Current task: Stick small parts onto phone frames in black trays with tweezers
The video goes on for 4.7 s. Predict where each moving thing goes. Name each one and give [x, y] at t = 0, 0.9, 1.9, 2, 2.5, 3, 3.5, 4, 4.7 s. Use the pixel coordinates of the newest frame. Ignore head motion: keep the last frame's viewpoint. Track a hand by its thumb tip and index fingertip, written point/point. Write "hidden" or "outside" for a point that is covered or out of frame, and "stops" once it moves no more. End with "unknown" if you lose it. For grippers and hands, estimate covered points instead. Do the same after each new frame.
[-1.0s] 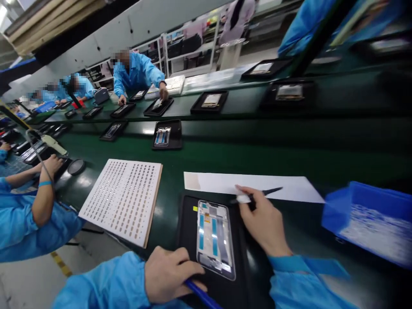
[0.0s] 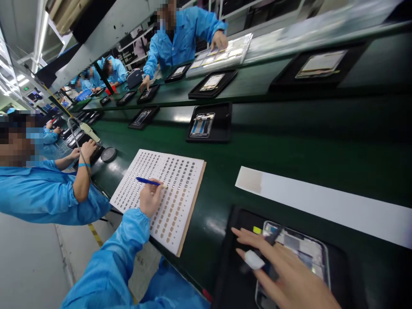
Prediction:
blue pen-shaped tool: [149, 182] [250, 256] [245, 218] [245, 217] [257, 224] [270, 235] [284, 244] [284, 251] [310, 290]
black tweezers: [263, 249] [378, 303] [405, 293] [387, 274] [379, 280] [358, 275] [359, 283] [376, 279] [389, 294]
black tray with phone frame: [286, 266] [286, 266] [286, 266] [286, 266] outside outside stops
left hand: [161, 185]/[159, 183] [301, 271]/[288, 264] [287, 243]/[267, 233] [287, 242]/[266, 231] [293, 248]/[276, 237] [299, 251]/[287, 246] [309, 258]/[297, 251] [313, 267]/[306, 262] [338, 296]/[335, 291]
right hand: [249, 254]/[237, 240] [327, 269]/[342, 273] [354, 288]/[329, 259] [355, 274]/[333, 250] [346, 290]/[322, 261] [327, 282]/[303, 254] [330, 290]/[305, 260] [346, 284]/[324, 275] [373, 308]/[350, 296]

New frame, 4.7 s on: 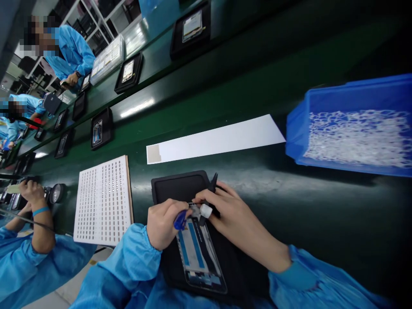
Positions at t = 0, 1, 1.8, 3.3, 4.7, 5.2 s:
blue pen-shaped tool: [181, 219] [184, 226] [193, 237] [169, 172] [171, 181] [190, 188]
black tweezers: [210, 192] [210, 193] [212, 193] [200, 154] [200, 156] [221, 200]
left hand: [191, 212]/[190, 209] [192, 212]/[194, 211] [177, 216]/[184, 212] [153, 172]/[164, 164] [155, 179]/[166, 170] [185, 198]/[186, 200]
right hand: [209, 205]/[198, 206] [212, 206]/[198, 207] [206, 205]/[198, 206] [183, 151]/[182, 155] [183, 155]/[190, 159] [196, 198]/[210, 210]

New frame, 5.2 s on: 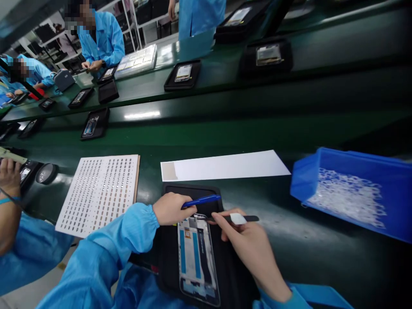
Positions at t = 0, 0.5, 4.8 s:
blue pen-shaped tool: [201, 201] [203, 203] outside
left hand: [195, 209]/[193, 212] [195, 210]/[192, 213] outside

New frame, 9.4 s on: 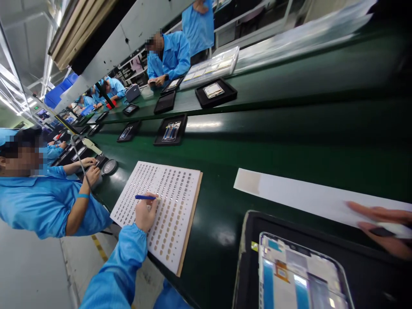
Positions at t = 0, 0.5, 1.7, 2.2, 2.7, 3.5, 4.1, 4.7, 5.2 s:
blue pen-shaped tool: [147, 197] [167, 198] [323, 221] [308, 212] [268, 200] [269, 216] [289, 229] [297, 248] outside
left hand: [157, 199]/[155, 197] [190, 207]/[180, 201] outside/[362, 241] outside/[322, 221] [333, 229]/[281, 207] [297, 239]/[288, 229] [318, 251]/[312, 247] [326, 261]/[322, 257] [289, 264]/[302, 261]

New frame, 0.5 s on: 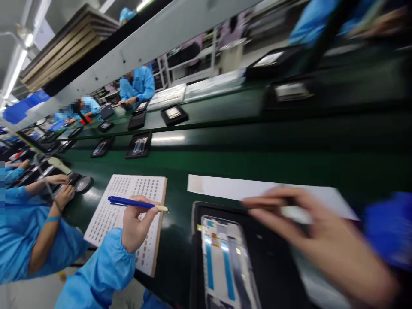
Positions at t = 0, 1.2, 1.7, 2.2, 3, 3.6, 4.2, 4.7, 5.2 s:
blue pen-shaped tool: [136, 203] [220, 197] [214, 194] [199, 192] [205, 204] [215, 211] [220, 223] [235, 264] [208, 234]
black tweezers: [283, 209] [340, 258] outside outside [269, 244] [269, 245] [268, 245] [270, 253] [359, 217]
left hand: [154, 207]/[147, 204] [266, 223]/[238, 206] [252, 210]/[224, 199] [227, 203]/[208, 196] [220, 216]/[216, 211] [229, 222]/[227, 220] [233, 227]/[232, 225] [218, 236]/[225, 232] [204, 213]/[218, 208]
right hand: [249, 208]/[261, 199] [286, 242]/[304, 234] outside outside [252, 232]/[246, 229] [252, 232]/[247, 230] [251, 232]/[246, 229] [247, 235]/[245, 232] [317, 198]/[291, 191]

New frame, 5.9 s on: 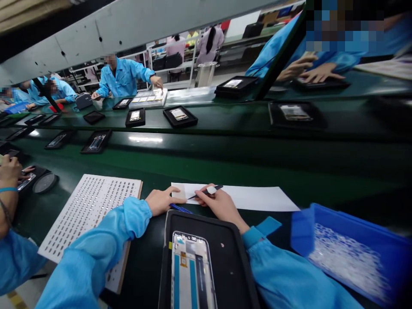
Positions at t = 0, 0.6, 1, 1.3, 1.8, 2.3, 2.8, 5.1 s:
blue pen-shaped tool: [181, 209] [180, 209] [177, 207] [171, 183] [203, 223] [206, 228] [209, 233] [109, 162]
black tweezers: [206, 191] [205, 193] [249, 200] [240, 240] [233, 239] [234, 240] [235, 243] [242, 258]
left hand: [174, 206]/[185, 201] [175, 208]/[185, 202] [169, 204]/[180, 201] [174, 191]/[177, 190] [194, 230]/[188, 232] [194, 234]/[191, 232] [193, 236]/[190, 231] [116, 159]/[124, 166]
right hand: [194, 191]/[199, 194] [192, 193]/[197, 196] [229, 195]/[232, 201] [212, 232]/[220, 242] [208, 231]/[213, 241] [208, 231]/[217, 241] [212, 233]/[218, 248] [216, 244]/[208, 238]

